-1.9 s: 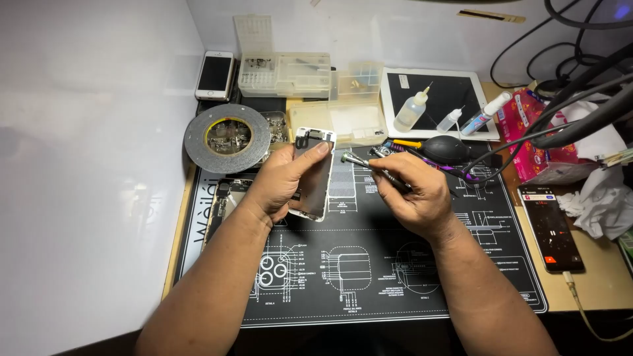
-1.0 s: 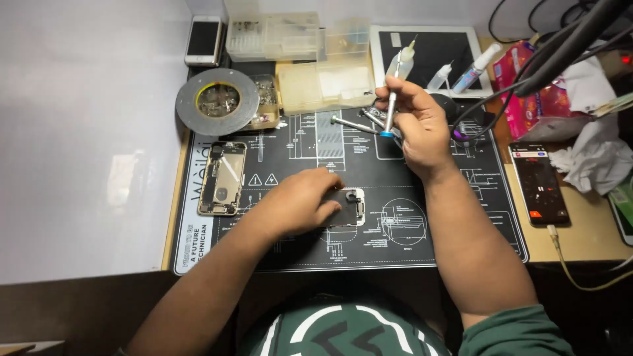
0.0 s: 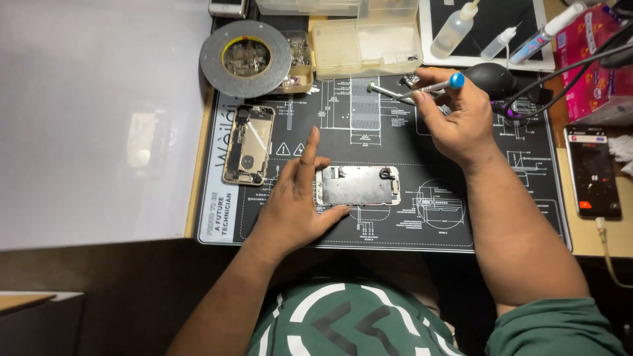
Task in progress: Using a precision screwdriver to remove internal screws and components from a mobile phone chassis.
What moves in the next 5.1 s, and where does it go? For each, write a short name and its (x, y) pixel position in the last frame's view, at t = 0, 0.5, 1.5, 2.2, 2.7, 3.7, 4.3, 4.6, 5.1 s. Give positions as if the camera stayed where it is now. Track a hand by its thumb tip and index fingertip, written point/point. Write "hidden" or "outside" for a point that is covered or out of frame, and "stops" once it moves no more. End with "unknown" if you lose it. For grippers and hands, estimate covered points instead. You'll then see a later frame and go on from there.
white phone screen assembly: (358, 185) (372, 180) (388, 184) stops
blue-capped precision screwdriver: (431, 88) (452, 78) (368, 158) (367, 160) (366, 159) (365, 161) (365, 166) (365, 165) (362, 170)
left hand: (347, 213)/(313, 131) (365, 208)/(340, 139) (349, 202)/(349, 198) stops
right hand: (420, 95)/(422, 72) (437, 88)/(505, 23) (367, 166)/(362, 132) (365, 167)/(360, 133) (363, 169)/(358, 134) (361, 169)/(356, 136) (360, 168)/(354, 146) (360, 168)/(354, 142) (358, 171)/(352, 149)

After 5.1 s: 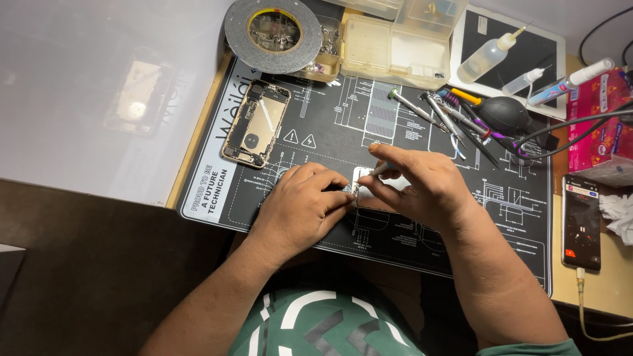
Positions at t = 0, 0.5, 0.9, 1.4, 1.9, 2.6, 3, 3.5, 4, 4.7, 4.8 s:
blue-capped precision screwdriver: (374, 173) (370, 177) (374, 174) (369, 177) (374, 171) (383, 161) (385, 159) (400, 153) (446, 115) (409, 139) (399, 144)
left hand: (348, 205)/(349, 202) (349, 204)/(350, 202) (351, 204)/(349, 198) (349, 203)/(349, 194) (350, 205)/(344, 192) (353, 204)/(346, 187) (349, 185)/(350, 173) (354, 179)/(354, 179) (339, 108)/(339, 111) (326, 124)/(337, 123) (337, 158)/(342, 150)
right hand: (368, 174)/(369, 149) (375, 180)/(368, 156) (380, 170)/(368, 146) (373, 175)/(363, 153) (374, 176)/(369, 137) (379, 171)/(383, 125) (379, 169)/(394, 119) (391, 164)/(412, 113) (436, 125)/(477, 72) (399, 152)/(420, 98) (390, 157)/(406, 106)

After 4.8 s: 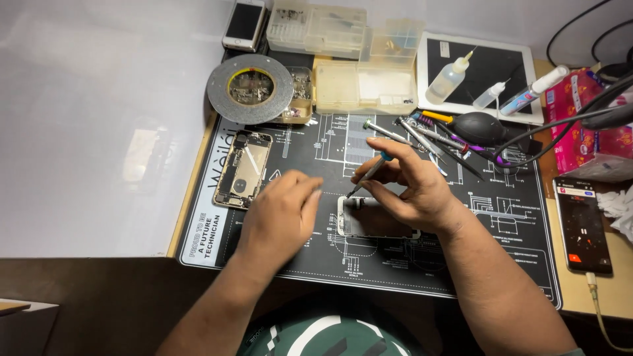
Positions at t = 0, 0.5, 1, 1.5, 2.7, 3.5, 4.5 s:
blue-capped precision screwdriver: (369, 174) (356, 190) (354, 190) (345, 204) (347, 202) (352, 190) (414, 138)
left hand: (315, 193)/(321, 184) (330, 223)/(332, 217) (330, 220)/(331, 216) (329, 220)/(330, 217) (330, 221)/(328, 213) (328, 218)/(331, 204) (308, 147)/(309, 145)
right hand: (363, 187)/(367, 139) (358, 198)/(350, 159) (357, 198)/(347, 158) (347, 204)/(334, 195) (347, 213)/(336, 178) (351, 203)/(350, 154) (404, 150)/(426, 99)

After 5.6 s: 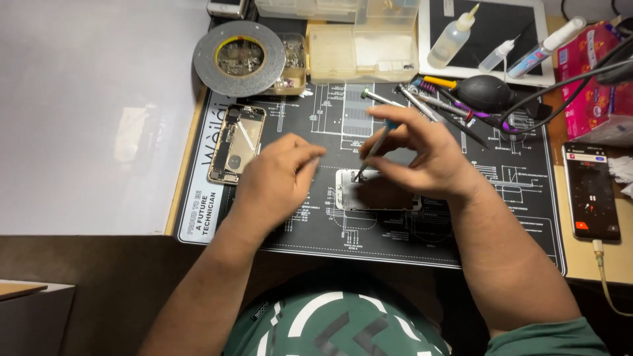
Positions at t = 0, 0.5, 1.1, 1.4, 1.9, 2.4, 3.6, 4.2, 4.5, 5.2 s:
blue-capped precision screwdriver: (375, 148) (347, 177) (343, 183) (340, 194) (341, 193) (339, 195) (347, 179) (358, 157) (388, 119) (395, 114)
left hand: (315, 161)/(323, 155) (324, 184)/(330, 180) (323, 183)/(329, 180) (323, 183)/(329, 180) (325, 183)/(329, 180) (331, 199)/(335, 186) (329, 204)/(333, 186) (329, 191)/(329, 187) (306, 147)/(307, 146) (303, 119)/(310, 116)
right hand: (368, 166)/(367, 107) (346, 186)/(330, 148) (343, 190)/(324, 162) (345, 193)/(329, 186) (346, 197)/(324, 178) (342, 198)/(317, 186) (348, 185)/(332, 149) (357, 166)/(356, 120) (387, 126)/(400, 77) (393, 123)/(403, 70)

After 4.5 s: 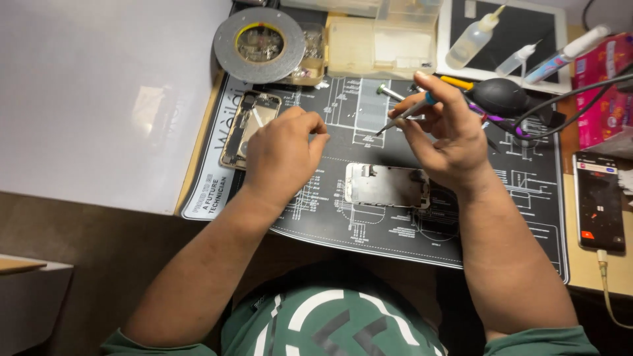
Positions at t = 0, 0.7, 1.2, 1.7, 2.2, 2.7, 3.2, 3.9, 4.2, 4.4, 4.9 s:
blue-capped precision screwdriver: (405, 115) (412, 110) (410, 110) (430, 102) (428, 102) (423, 105) (373, 154) (362, 166) (358, 178) (362, 172) (364, 169)
left hand: (320, 139)/(321, 138) (317, 112)/(324, 109) (314, 110)/(326, 105) (339, 161)/(338, 159) (349, 195)/(344, 178) (345, 195)/(342, 178) (342, 193)/(342, 176) (342, 192)/(341, 179) (344, 192)/(336, 179) (346, 195)/(338, 180) (349, 197)/(338, 181)
right hand: (402, 122)/(420, 73) (408, 119)/(423, 66) (405, 120)/(416, 71) (426, 111)/(443, 61) (422, 111)/(439, 62) (417, 113)/(430, 66) (372, 161)/(367, 113) (361, 168)/(344, 141) (357, 175)/(339, 166) (359, 175)/(337, 147) (367, 170)/(341, 141)

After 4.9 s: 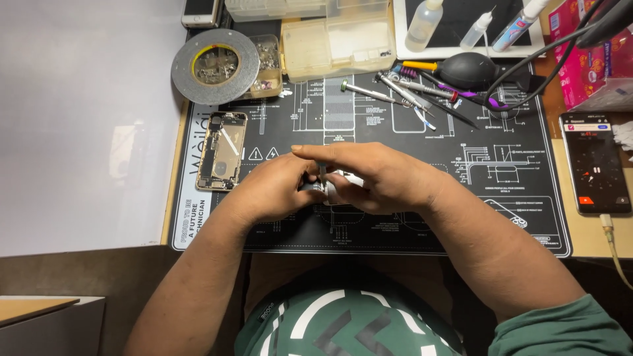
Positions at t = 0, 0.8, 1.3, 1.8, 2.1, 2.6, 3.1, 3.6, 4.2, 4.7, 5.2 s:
blue-capped precision screwdriver: (322, 173) (322, 174) (326, 163) (332, 150) (373, 103) (374, 101) (376, 100) (376, 100) (392, 88) (390, 88) (386, 91)
left hand: (326, 200)/(315, 185) (323, 200)/(314, 187) (320, 196)/(311, 183) (315, 179)/(316, 177) (283, 133)/(286, 135) (287, 117)/(286, 117) (280, 117)/(286, 111) (282, 120)/(290, 116) (299, 125)/(309, 120) (329, 197)/(324, 178) (326, 195)/(324, 181)
right hand: (328, 173)/(293, 150) (328, 184)/(294, 150) (332, 171)/(305, 129) (335, 163)/(320, 116) (367, 116)/(379, 56) (368, 116)/(373, 58) (369, 115)/(376, 55) (370, 117)/(377, 56) (384, 102)/(402, 40) (384, 102)/(399, 40) (382, 106)/(393, 42)

